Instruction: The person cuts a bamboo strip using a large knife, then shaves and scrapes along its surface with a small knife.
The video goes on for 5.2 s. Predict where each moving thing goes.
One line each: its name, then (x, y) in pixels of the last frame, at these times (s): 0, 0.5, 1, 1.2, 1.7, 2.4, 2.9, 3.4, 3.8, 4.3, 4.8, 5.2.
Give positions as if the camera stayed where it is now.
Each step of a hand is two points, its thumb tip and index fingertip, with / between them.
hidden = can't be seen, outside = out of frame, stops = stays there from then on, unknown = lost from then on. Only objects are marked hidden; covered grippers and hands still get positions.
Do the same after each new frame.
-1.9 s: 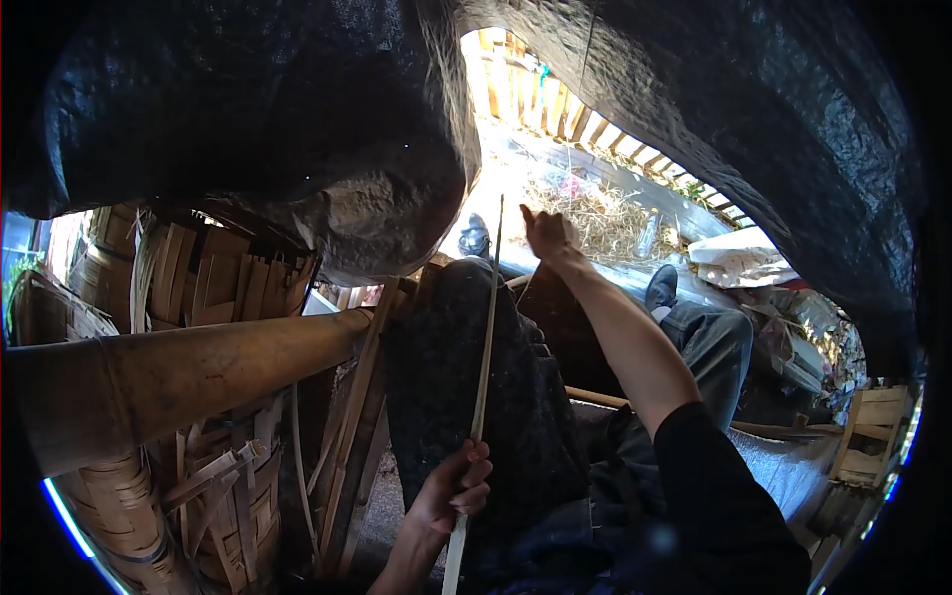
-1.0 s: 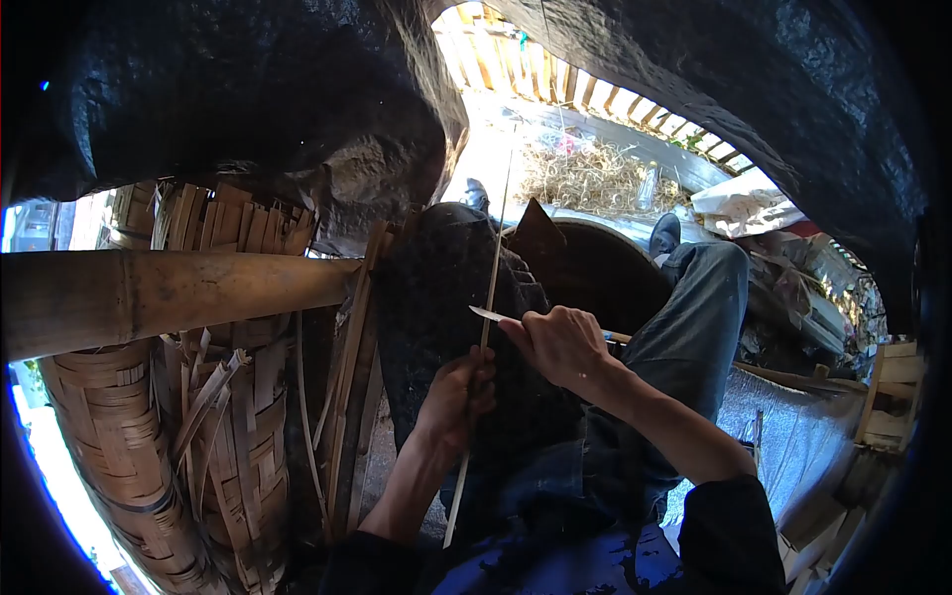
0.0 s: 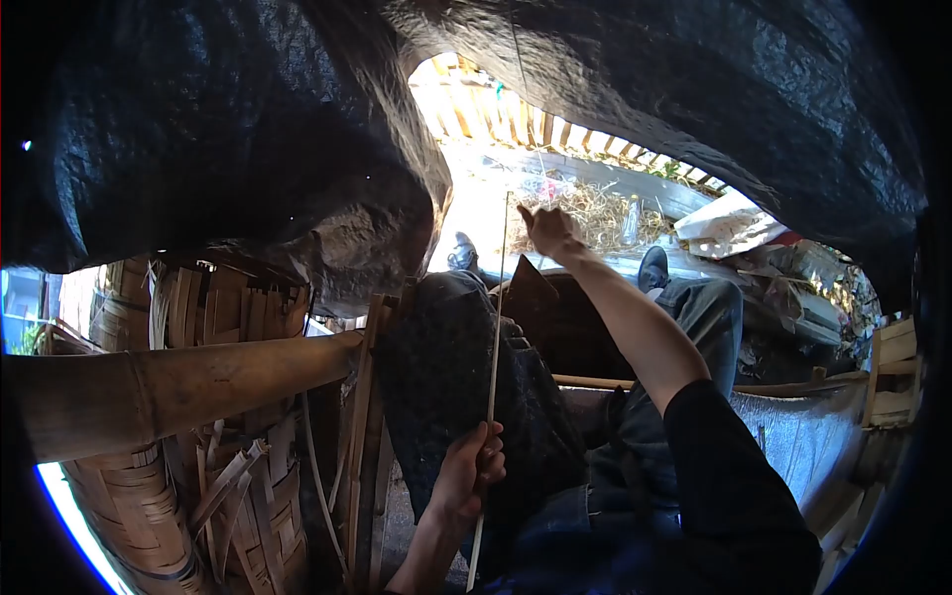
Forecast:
long thin bamboo strip: (492, 390) (488, 383) (461, 394) (462, 392) (463, 388) (483, 386) (475, 382) (485, 380) (489, 375) (493, 382) (482, 372) (458, 390)
small blue-handled knife: (533, 342) (540, 359) (508, 381) (512, 380) (496, 307) (530, 330) (522, 326) (525, 258) (529, 310) (545, 201) (501, 246) (517, 356)
left hand: (483, 420)/(498, 430) (474, 413)/(503, 436) (447, 412)/(464, 430) (450, 412)/(461, 433) (453, 417)/(454, 439) (472, 408)/(487, 431) (466, 408)/(481, 430) (474, 410)/(490, 431) (484, 419)/(501, 434) (482, 421)/(503, 438) (469, 426)/(495, 442) (451, 426)/(471, 438)
right hand: (517, 210)/(538, 235) (532, 371)/(539, 363) (513, 394)/(522, 382) (515, 391)/(534, 385) (495, 311)/(519, 314) (530, 337)/(562, 336) (521, 334)/(547, 327) (522, 266)/(541, 279) (531, 311)/(564, 320) (538, 210)/(564, 225) (470, 284)/(484, 292) (521, 358)/(531, 367)

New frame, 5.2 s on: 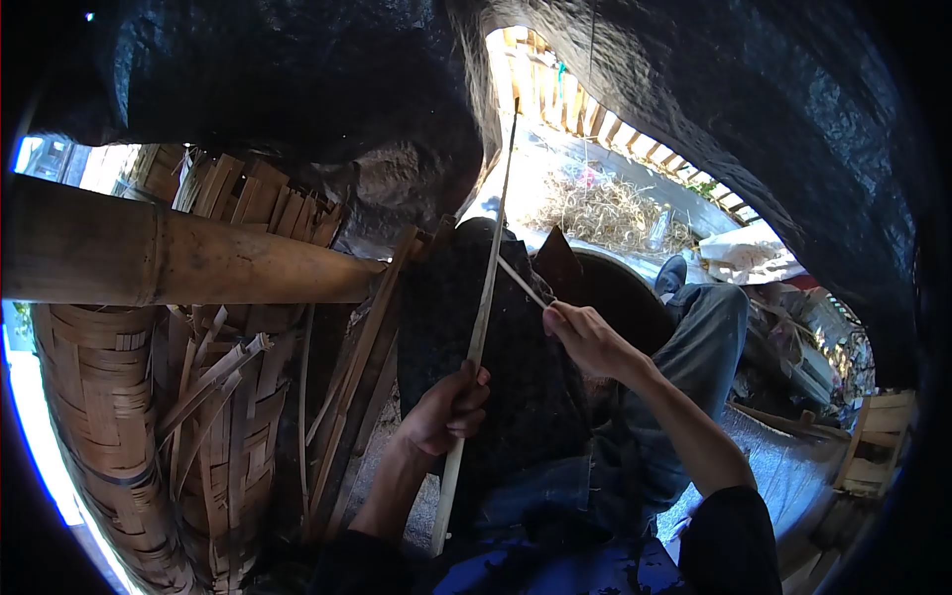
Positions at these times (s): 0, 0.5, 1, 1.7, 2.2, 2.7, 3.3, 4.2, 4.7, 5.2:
long thin bamboo strip: (480, 327) (483, 321) (481, 314) (479, 326) (500, 328) (507, 328) (511, 316) (477, 315) (484, 310) (495, 309)
small blue-handled knife: (544, 306) (520, 320) (509, 318) (522, 218) (537, 311) (544, 312) (532, 309) (515, 304) (510, 222) (527, 311)
left hand: (466, 363)/(483, 380) (466, 360)/(480, 380) (464, 357)/(475, 378) (463, 368)/(466, 394) (485, 354)/(502, 370) (495, 355)/(507, 369) (492, 349)/(507, 367) (466, 342)/(478, 368) (470, 344)/(481, 370) (474, 341)/(501, 365)
right hand: (549, 308)/(554, 322) (515, 323)/(536, 327) (503, 319)/(530, 330) (516, 216)/(534, 236) (529, 306)/(568, 323) (530, 311)/(564, 329) (546, 207)/(570, 231) (505, 304)/(532, 317) (507, 225)/(528, 239) (518, 310)/(551, 325)

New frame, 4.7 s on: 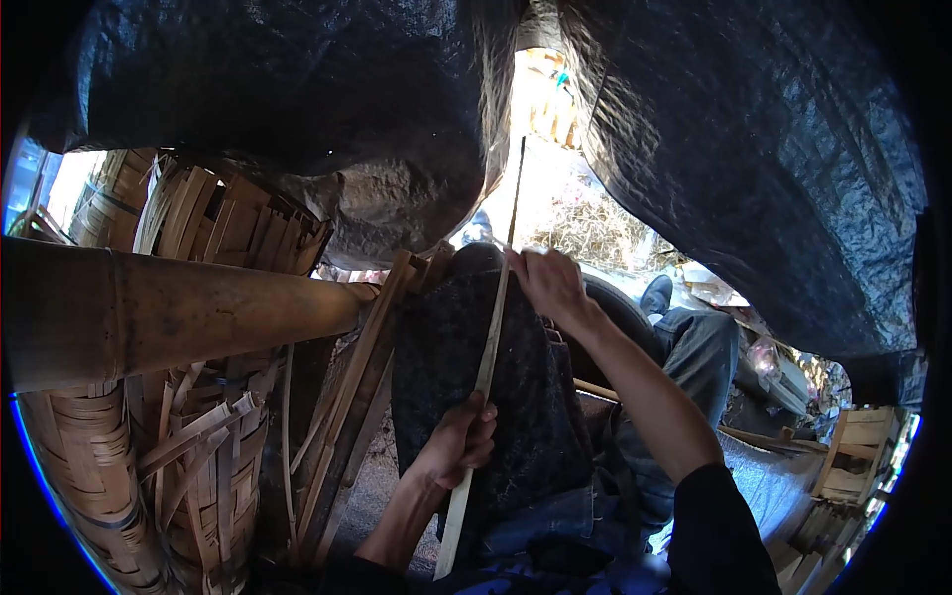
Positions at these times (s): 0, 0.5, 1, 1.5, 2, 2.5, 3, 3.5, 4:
long thin bamboo strip: (489, 354) (501, 354) (509, 366) (484, 355) (471, 341) (469, 348) (485, 354) (507, 358) (511, 348)
small blue-handled knife: (513, 254) (534, 354) (553, 265) (519, 350) (499, 265) (504, 343) (523, 348) (543, 353) (549, 224)
left hand: (475, 390)/(488, 417) (480, 387)/(507, 410) (492, 398)/(510, 420) (470, 392)/(478, 415) (453, 391)/(453, 414) (459, 394)/(450, 415) (466, 395)/(479, 414) (494, 395)/(504, 404) (491, 392)/(504, 408)
right hand: (510, 258)/(530, 273) (526, 356)/(555, 367) (540, 262)/(566, 293) (509, 355)/(537, 364) (496, 269)/(509, 291) (494, 343)/(523, 353) (533, 247)/(549, 287) (526, 357)/(567, 376) (538, 227)/(567, 256)

